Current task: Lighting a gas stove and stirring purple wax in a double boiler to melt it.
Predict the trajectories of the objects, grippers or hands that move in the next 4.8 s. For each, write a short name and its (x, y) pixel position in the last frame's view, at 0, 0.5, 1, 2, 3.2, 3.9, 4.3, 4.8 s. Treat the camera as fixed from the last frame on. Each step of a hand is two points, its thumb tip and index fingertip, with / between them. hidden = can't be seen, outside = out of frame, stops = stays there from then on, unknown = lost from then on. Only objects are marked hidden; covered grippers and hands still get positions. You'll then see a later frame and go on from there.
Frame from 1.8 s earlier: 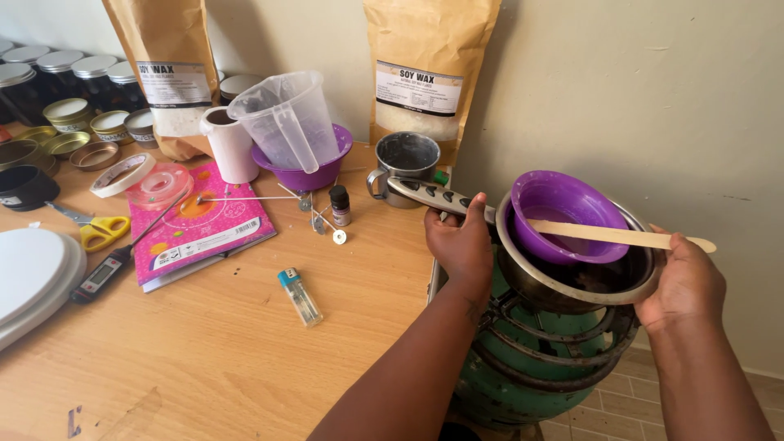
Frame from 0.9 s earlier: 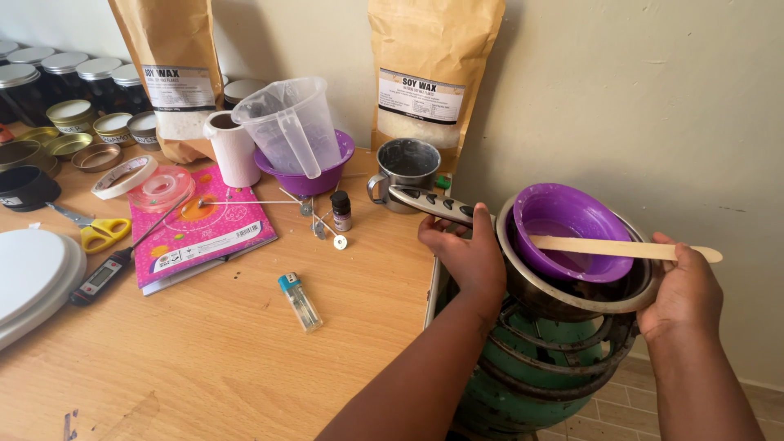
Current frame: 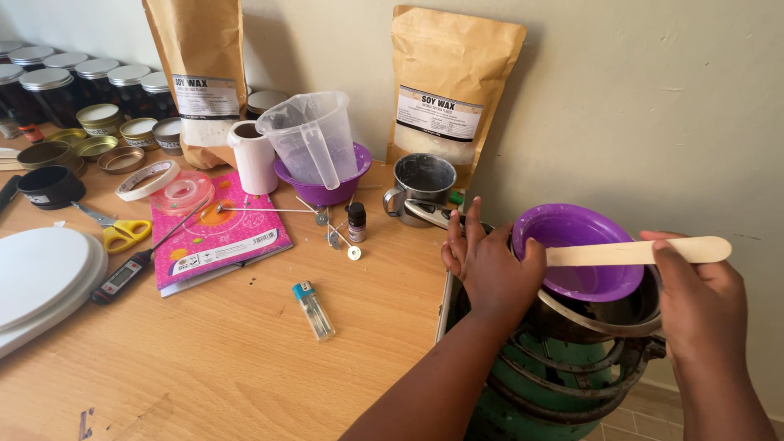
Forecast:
wooden stirring stick: (637, 252) (630, 248) (633, 234) (639, 256) (633, 257) (638, 253) (648, 234) (646, 250)
left hand: (528, 243)/(530, 246) (523, 236)/(525, 229) stops
right hand: (662, 246)/(643, 238) (642, 234)/(630, 229) (676, 220)/(663, 226) (681, 238)/(667, 237) (673, 254)/(649, 233) (679, 248)/(662, 226) (693, 227)/(674, 217) (689, 224)/(668, 218)

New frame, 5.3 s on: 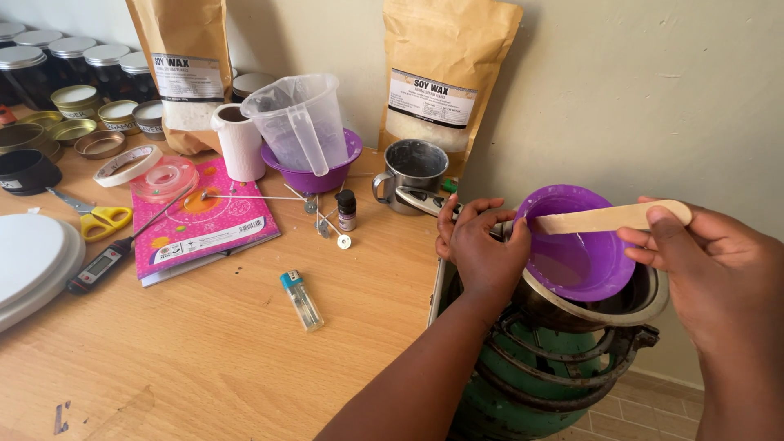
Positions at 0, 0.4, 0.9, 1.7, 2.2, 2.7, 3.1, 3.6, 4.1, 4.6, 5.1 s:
wooden stirring stick: (612, 218) (618, 218) (615, 221) (628, 243) (611, 229) (640, 235) (603, 227) (645, 235) (605, 233) (624, 222) (622, 218)
right hand: (658, 208)/(642, 199) (658, 210)/(645, 201) (658, 210)/(644, 202) (670, 219)/(651, 213) (652, 216)/(639, 202) (673, 218)/(657, 212) (645, 217)/(634, 201) (676, 219)/(661, 215) (643, 221)/(632, 208) (651, 223)/(642, 209) (654, 215)/(648, 201)

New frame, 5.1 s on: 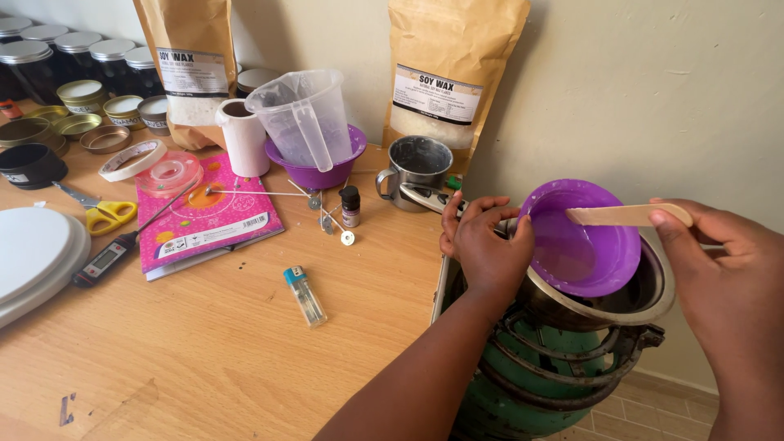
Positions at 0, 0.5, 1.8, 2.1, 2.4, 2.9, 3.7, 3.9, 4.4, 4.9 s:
wooden stirring stick: (628, 216) (617, 229) (644, 233) (615, 230) (638, 243) (612, 236) (621, 242) (639, 243) (619, 224) (643, 242)
right hand: (661, 212)/(655, 198) (662, 211)/(653, 208) (672, 219)/(665, 212) (655, 220)/(646, 209) (673, 223)/(666, 221) (653, 224)/(647, 213) (662, 224)/(655, 221) (675, 226)/(670, 221) (660, 216)/(657, 201) (676, 228)/(667, 218)

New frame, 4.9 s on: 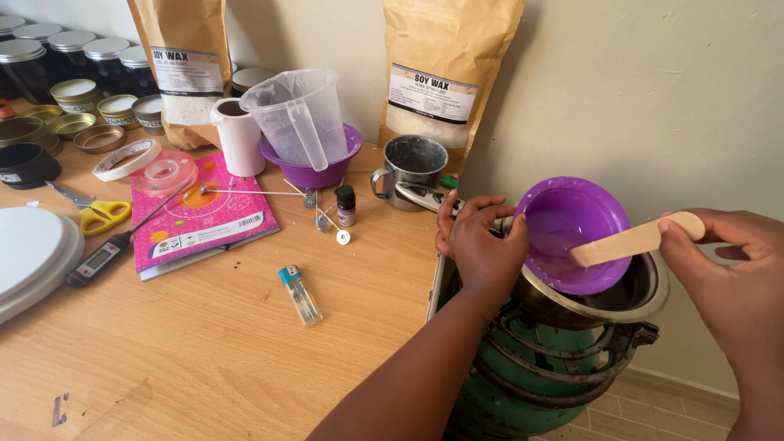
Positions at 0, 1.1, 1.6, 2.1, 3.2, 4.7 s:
wooden stirring stick: (637, 240) (612, 226) (641, 229) (612, 240) (640, 231) (675, 217)
right hand: (669, 225)/(660, 216) (651, 216)/(647, 200) (668, 217)/(666, 206) (652, 223)/(642, 223) (668, 217)/(657, 218) (745, 198)/(739, 251)

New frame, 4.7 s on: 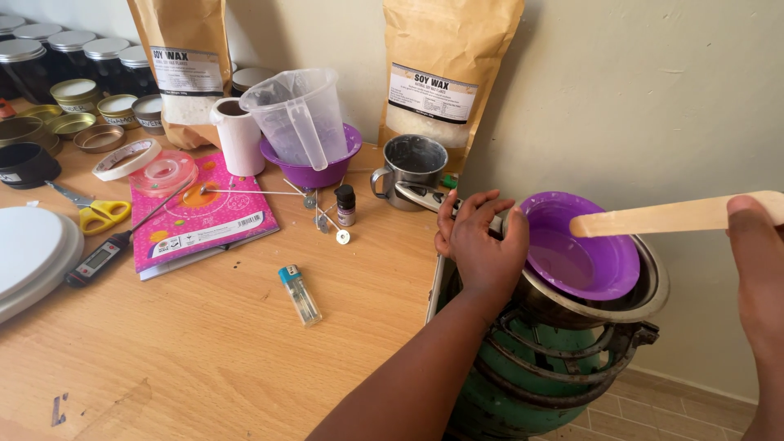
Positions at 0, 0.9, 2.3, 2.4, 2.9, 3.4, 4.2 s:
purple plastic bowl with melted wax: (578, 245) (599, 263) (575, 239) (574, 239) (576, 238) (573, 235) (565, 241)
wooden stirring stick: (676, 217) (647, 228) (623, 242) (632, 244) (614, 238) (682, 220) (656, 215)
left hand: (517, 215)/(518, 212) (529, 227)/(533, 233) (521, 219)/(523, 219) (521, 220)/(523, 218) (522, 220)/(522, 218) (523, 217)/(523, 218) (515, 211)/(510, 207)
right hand: (747, 198)/(741, 250) (697, 209)/(703, 208) (660, 221)/(653, 217) (669, 221)/(664, 222) (656, 219)/(647, 214) (730, 206)/(724, 211) (707, 208)/(700, 205)

